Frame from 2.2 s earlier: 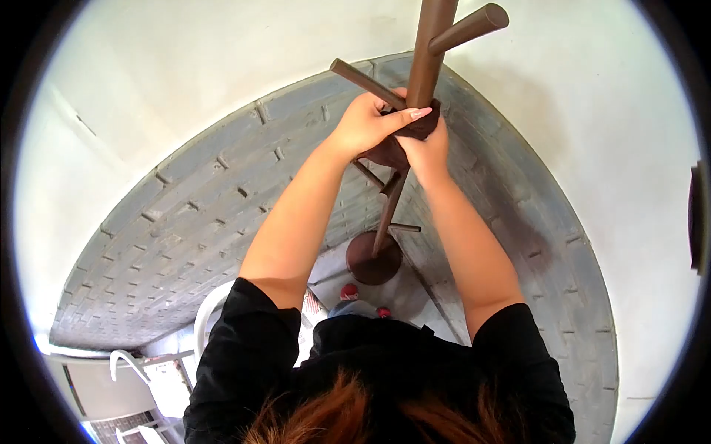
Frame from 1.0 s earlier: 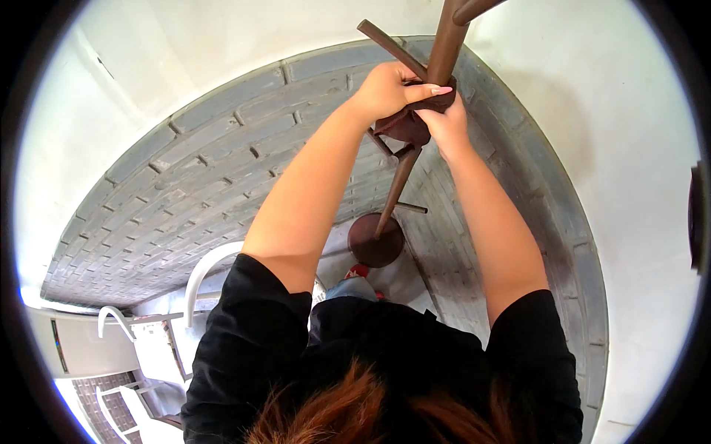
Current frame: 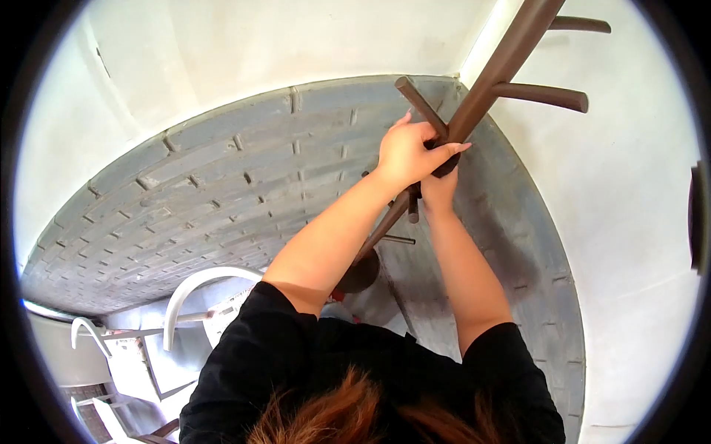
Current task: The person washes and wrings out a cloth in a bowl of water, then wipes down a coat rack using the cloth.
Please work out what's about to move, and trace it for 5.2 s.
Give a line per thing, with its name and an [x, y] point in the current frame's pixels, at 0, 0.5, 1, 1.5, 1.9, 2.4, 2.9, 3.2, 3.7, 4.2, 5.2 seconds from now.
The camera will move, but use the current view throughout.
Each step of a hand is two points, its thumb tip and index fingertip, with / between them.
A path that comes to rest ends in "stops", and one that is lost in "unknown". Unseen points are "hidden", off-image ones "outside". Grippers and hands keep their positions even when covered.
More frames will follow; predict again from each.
dark brown cloth: [443, 165] [420, 177] [420, 164] [415, 175] [420, 167] [419, 178] [423, 168] [418, 173] [419, 177] [416, 179] [421, 189]
brown wooden coat rack: [447, 144] [444, 149] [453, 142] [449, 146] [447, 152] [450, 154] [455, 146] [451, 147] [451, 148] [444, 156] [443, 166]
left hand: [464, 151]/[446, 144] [457, 153]/[453, 124] [452, 160]/[476, 128] [458, 153]/[482, 120] [450, 157]/[473, 124] [461, 162]/[481, 133] [459, 160]/[478, 135] [454, 164]/[475, 133] [465, 154]/[475, 136] [455, 159]/[462, 136] [456, 162]/[463, 133]
right hand: [413, 156]/[434, 141] [418, 167]/[427, 142] [426, 149]/[432, 127] [410, 179]/[416, 159] [425, 160]/[439, 133] [412, 179]/[415, 160] [426, 162]/[436, 137] [417, 167]/[429, 140] [410, 181]/[412, 164] [412, 178]/[420, 150] [422, 190]/[414, 174]

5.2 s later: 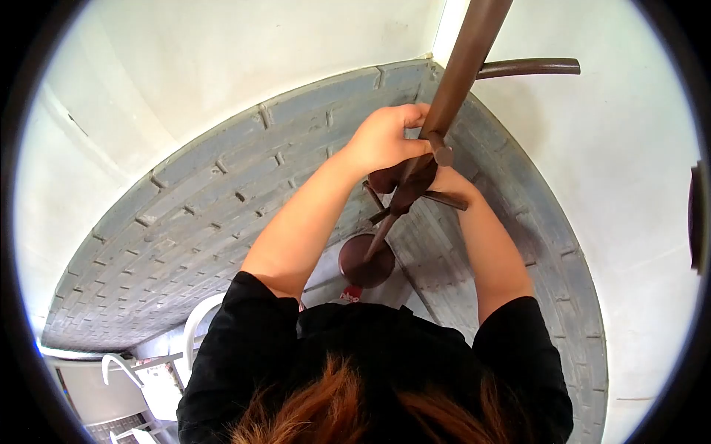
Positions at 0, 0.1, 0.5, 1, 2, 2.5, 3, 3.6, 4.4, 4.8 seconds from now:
dark brown cloth: [407, 181] [412, 179] [473, 162] [447, 213] [458, 203] [420, 200] [458, 198] [458, 201] [422, 205] [402, 203]
brown wooden coat rack: [422, 155] [423, 155] [417, 153] [431, 159] [420, 171] [416, 165] [414, 179] [415, 180] [431, 174] [421, 168]
left hand: [436, 149]/[439, 117] [438, 150]/[438, 118] [430, 144]/[436, 119] [444, 147]/[447, 124] [432, 176]/[421, 151] [422, 171]/[410, 154] [424, 173]/[415, 149] [425, 175]/[418, 150] [441, 182]/[427, 161] [435, 175]/[414, 155]
right hand: [407, 183]/[398, 166] [412, 168]/[403, 156] [485, 153]/[471, 141] [422, 218]/[434, 201] [446, 200]/[450, 191] [401, 201]/[414, 189] [446, 199]/[458, 189] [448, 204]/[457, 195] [399, 207]/[410, 191] [383, 199]/[400, 181]

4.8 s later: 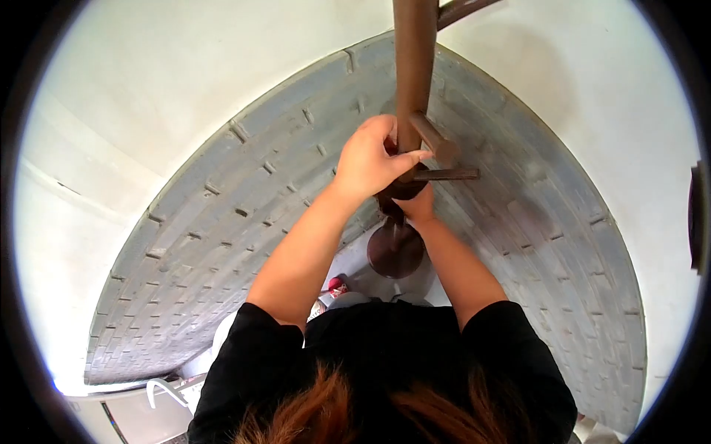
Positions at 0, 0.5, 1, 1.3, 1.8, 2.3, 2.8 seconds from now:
dark brown cloth: [404, 189] [403, 192] [414, 182] [403, 188] [447, 207] [413, 215] [395, 233]
brown wooden coat rack: [408, 150] [412, 151] [412, 147] [410, 145] [411, 172] [421, 164] [423, 167]
left hand: [426, 154]/[397, 137] [433, 162]/[406, 142] [429, 152]/[404, 132] [421, 150]/[402, 133] [420, 186]/[432, 156] [433, 182]/[424, 153] [436, 184]/[427, 155]
right hand: [383, 188]/[399, 166] [392, 190]/[404, 161] [388, 184]/[404, 157] [391, 197]/[402, 169] [425, 209]/[430, 187] [389, 222]/[410, 204] [397, 238]/[394, 226]

